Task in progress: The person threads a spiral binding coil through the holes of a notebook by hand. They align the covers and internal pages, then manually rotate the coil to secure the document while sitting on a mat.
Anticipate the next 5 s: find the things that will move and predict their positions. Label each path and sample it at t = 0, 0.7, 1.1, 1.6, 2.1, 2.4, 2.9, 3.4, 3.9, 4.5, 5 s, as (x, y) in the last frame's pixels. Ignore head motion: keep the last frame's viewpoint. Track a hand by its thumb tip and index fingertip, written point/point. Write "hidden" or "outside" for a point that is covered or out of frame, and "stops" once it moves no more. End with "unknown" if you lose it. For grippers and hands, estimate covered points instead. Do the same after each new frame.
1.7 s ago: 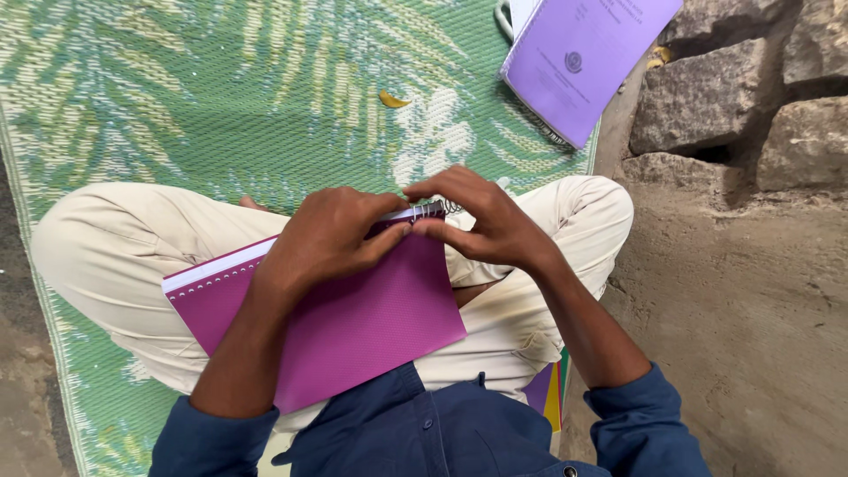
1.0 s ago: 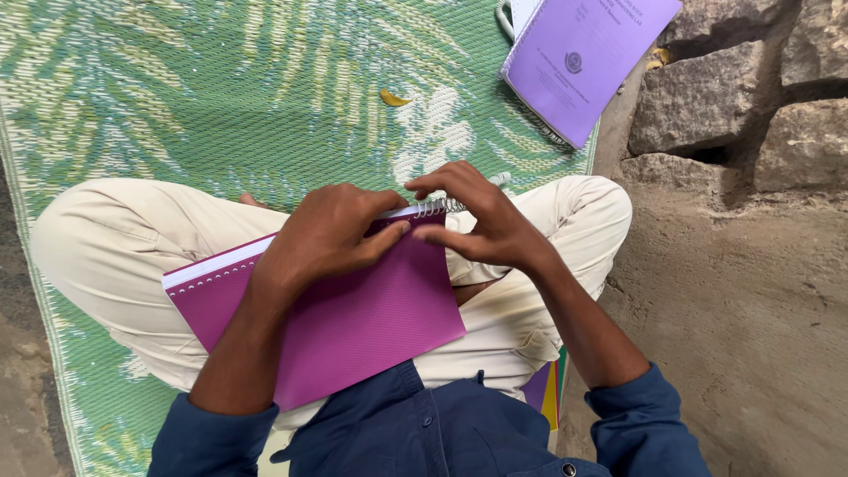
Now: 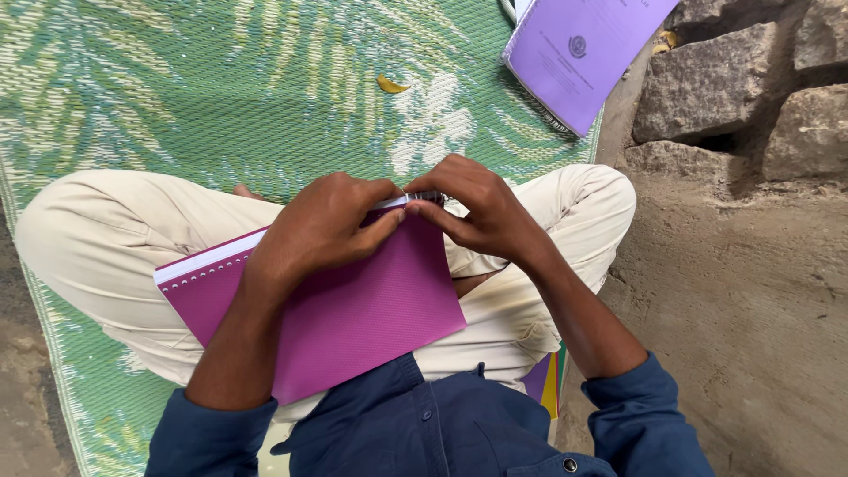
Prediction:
white spiral binding coil: (444, 197) (451, 192) (449, 192) (453, 190) (457, 186) (454, 187) (446, 187) stops
left hand: (399, 217)/(397, 201) (399, 215)/(397, 201) (400, 217)/(396, 199) (400, 223)/(376, 216) (395, 222)/(386, 207) (388, 232)/(376, 212) (385, 230)/(378, 207) (388, 233)/(368, 216) (388, 234)/(377, 208) stops
right hand: (410, 210)/(409, 192) (418, 209)/(413, 185) (414, 211)/(412, 190) (416, 212)/(409, 190) (408, 205)/(399, 185) (402, 210)/(397, 188) (394, 209)/(391, 193) (402, 219)/(392, 181) (398, 205)/(394, 188) (401, 213)/(397, 193) (397, 214)/(392, 188)

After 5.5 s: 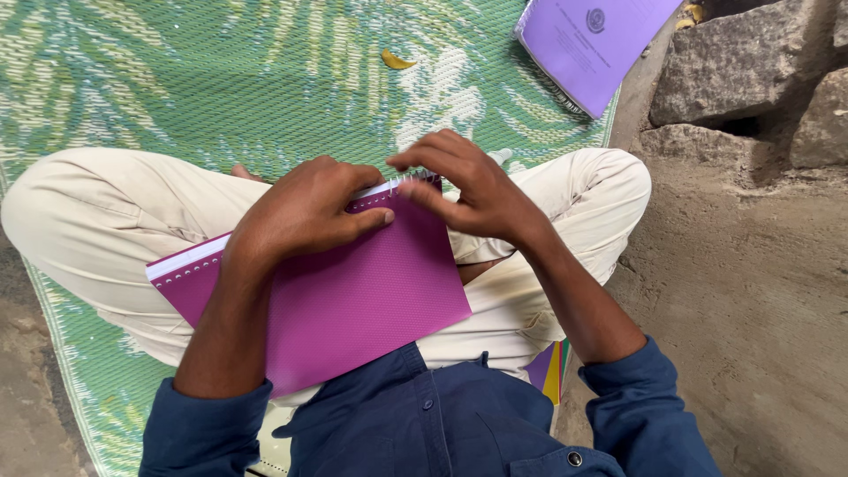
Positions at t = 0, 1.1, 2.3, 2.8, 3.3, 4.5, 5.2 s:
right hand: (402, 190)/(394, 171) (397, 193)/(397, 176) (388, 203)/(388, 176) (396, 191)/(392, 178) (403, 196)/(405, 173) (391, 203)/(389, 180) (392, 204)/(387, 177)

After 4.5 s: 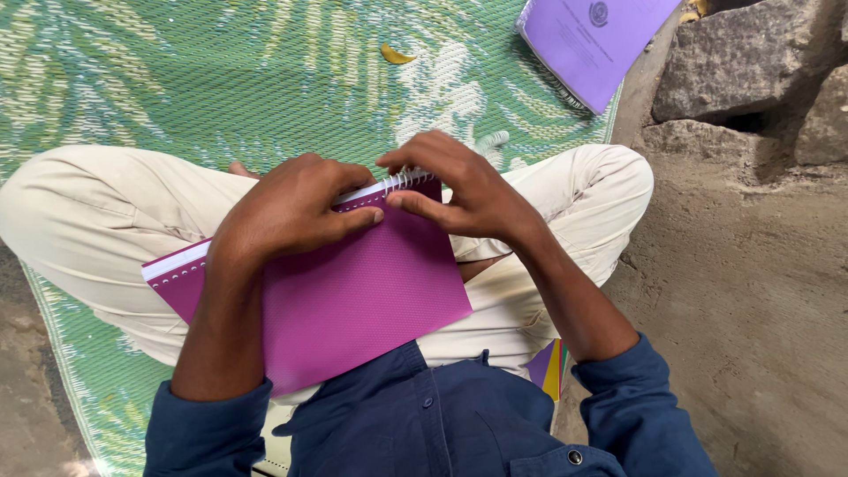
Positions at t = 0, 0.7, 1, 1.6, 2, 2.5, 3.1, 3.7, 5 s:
white spiral binding coil: (435, 170) (433, 170) (425, 174) (424, 175) (421, 173) (422, 174) (417, 181) (414, 180) (410, 188)

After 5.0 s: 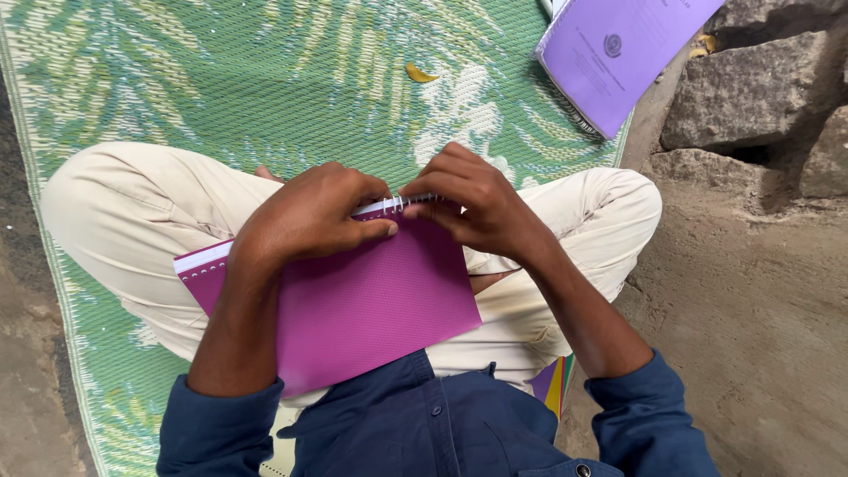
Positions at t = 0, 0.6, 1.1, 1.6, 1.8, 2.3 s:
left hand: (393, 232)/(379, 214) (385, 225)/(367, 223) (382, 222)/(384, 202) (373, 232)/(362, 209) stops
right hand: (407, 215)/(408, 193) (402, 213)/(403, 195) (399, 218)/(402, 189) (385, 214)/(391, 192) (393, 211)/(392, 191) (396, 216)/(399, 193)

